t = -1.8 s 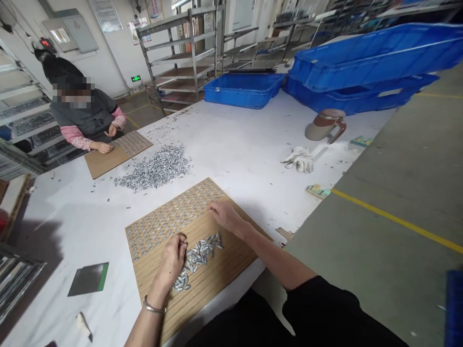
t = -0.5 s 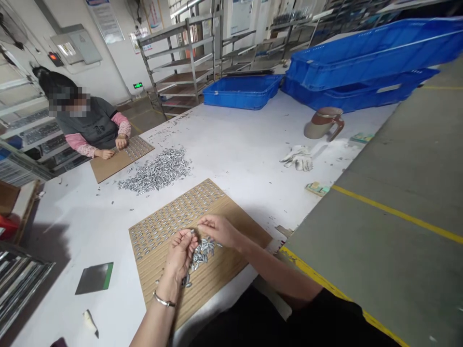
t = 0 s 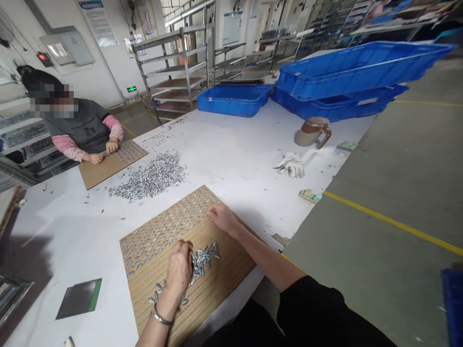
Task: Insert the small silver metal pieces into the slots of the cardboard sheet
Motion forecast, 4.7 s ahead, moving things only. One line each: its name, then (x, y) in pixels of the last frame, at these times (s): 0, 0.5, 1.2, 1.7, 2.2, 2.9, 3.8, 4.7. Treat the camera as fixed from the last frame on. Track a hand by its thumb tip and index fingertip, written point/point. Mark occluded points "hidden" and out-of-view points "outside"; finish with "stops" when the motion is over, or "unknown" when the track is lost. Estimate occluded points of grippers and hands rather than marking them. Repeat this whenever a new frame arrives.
left hand: (190, 251)/(195, 251) (190, 253)/(195, 252) (193, 244)/(193, 247) (190, 241)/(190, 244) (186, 241)/(185, 239) (197, 243)/(200, 248) (193, 249)/(193, 253) unknown
right hand: (211, 213)/(208, 215) (211, 215)/(209, 213) (216, 237)/(214, 238) (216, 207)/(212, 210) (216, 207)/(212, 207) (221, 206)/(219, 208) (223, 225)/(221, 227) (190, 247)/(195, 247)

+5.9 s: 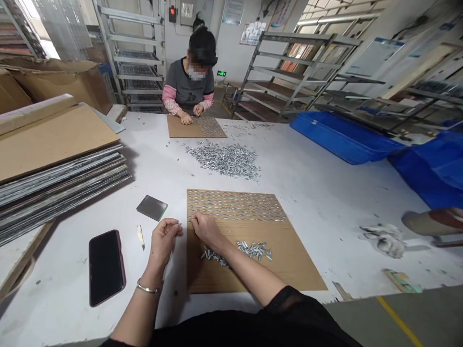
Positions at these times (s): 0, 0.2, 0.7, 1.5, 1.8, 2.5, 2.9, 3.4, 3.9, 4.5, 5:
small silver metal piece: hidden hidden hidden hidden hidden (202, 233) (209, 225) hidden hidden hidden hidden
left hand: (179, 225)/(176, 223) (182, 226)/(177, 224) (186, 227)/(180, 224) (198, 254)/(200, 255) (196, 246)/(198, 250) (199, 236)/(200, 235) (199, 238)/(199, 239) (196, 250)/(198, 253) (196, 238)/(196, 241) (203, 249)/(210, 251) (201, 247)/(207, 250)
right hand: (194, 218)/(192, 222) (194, 218)/(192, 221) (193, 221)/(191, 222) (202, 219)/(199, 223) (202, 219)/(201, 218) (202, 232)/(205, 235) (209, 224)/(210, 226) (208, 222)/(207, 227) (207, 223)/(206, 222) (213, 219)/(212, 224) (214, 218)/(213, 215)

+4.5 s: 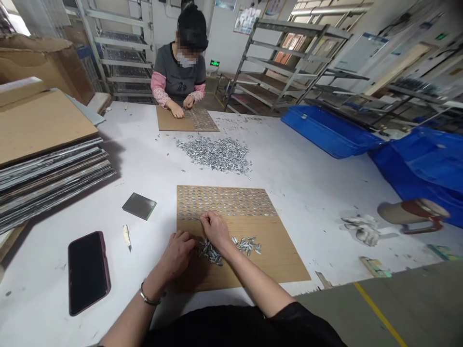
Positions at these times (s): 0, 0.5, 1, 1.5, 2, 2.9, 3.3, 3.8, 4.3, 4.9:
small silver metal piece: hidden hidden hidden hidden hidden hidden (207, 225) (221, 226) (222, 213) hidden
left hand: (193, 248)/(199, 249) (190, 246)/(197, 247) (204, 238)/(205, 239) (198, 247)/(201, 250) (192, 249)/(194, 252) unknown
right hand: (203, 216)/(202, 221) (204, 215)/(203, 212) (211, 235)/(210, 240) (212, 213)/(209, 216) (212, 213)/(211, 213) (220, 214)/(215, 216) (219, 214)/(216, 211) (225, 223)/(224, 227) (223, 214)/(220, 216) (227, 220)/(226, 223)

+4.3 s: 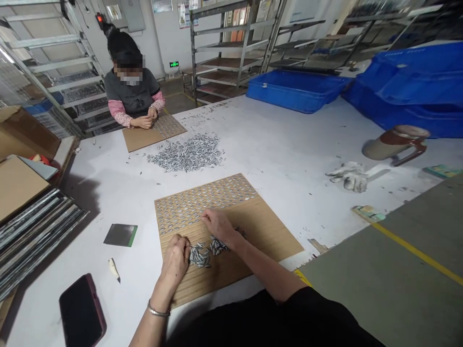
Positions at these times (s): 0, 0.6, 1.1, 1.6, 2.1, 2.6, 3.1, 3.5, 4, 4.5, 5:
small silver metal piece: hidden hidden hidden hidden hidden hidden (197, 231) (197, 232) (213, 228) (221, 209) hidden
left hand: (188, 246)/(191, 250) (189, 243)/(191, 246) (199, 237)/(199, 236) (187, 241)/(189, 244) (196, 244)/(201, 247) (196, 241)/(197, 246) (194, 232)/(195, 236) (195, 233)/(195, 237) (218, 228)/(216, 234) (209, 231)/(213, 234) (207, 231)/(209, 236)
right hand: (204, 217)/(202, 220) (205, 225)/(204, 228) (210, 222)/(210, 222) (212, 214)/(210, 215) (213, 233)/(212, 237) (211, 229)/(207, 232) (213, 209)/(215, 216) (213, 209)/(217, 209) (215, 230)/(215, 233) (224, 210)/(220, 210) (222, 209)/(219, 207)

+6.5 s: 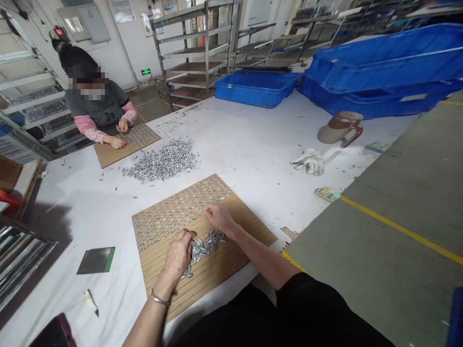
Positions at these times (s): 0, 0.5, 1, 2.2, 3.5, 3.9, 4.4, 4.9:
small silver metal piece: hidden hidden hidden hidden hidden (209, 223) (214, 217) (224, 197)
left hand: (192, 240)/(199, 240) (193, 241)/(196, 246) (194, 231)/(196, 234) (199, 233)/(205, 234) (205, 225)/(207, 227) (211, 223)/(207, 226) (214, 218)/(213, 218) (211, 227)/(214, 229)
right hand: (207, 211)/(204, 214) (200, 234)/(199, 237) (215, 210)/(212, 213) (217, 203)/(216, 207) (213, 226)/(212, 230) (224, 199)/(221, 202) (221, 205)/(220, 208) (229, 195)/(227, 199)

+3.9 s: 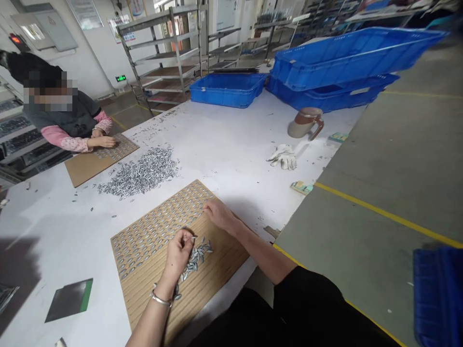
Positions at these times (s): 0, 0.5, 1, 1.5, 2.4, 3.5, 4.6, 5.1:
small silver metal piece: (194, 238) (198, 231) (208, 206) hidden hidden hidden hidden hidden
small silver metal piece: hidden hidden hidden hidden hidden (209, 224) (213, 198) hidden
left hand: (196, 238)/(192, 242) (198, 232)/(197, 232) (197, 241)/(200, 242) (200, 236)/(203, 239) (196, 245)/(198, 249) (211, 225)/(208, 226) stops
right hand: (208, 208)/(205, 212) (204, 216)/(205, 219) (212, 203)/(211, 207) (212, 210)/(210, 212) (215, 202)/(213, 204) (212, 227)/(208, 229) (216, 201)/(214, 202) (215, 221)/(216, 225)

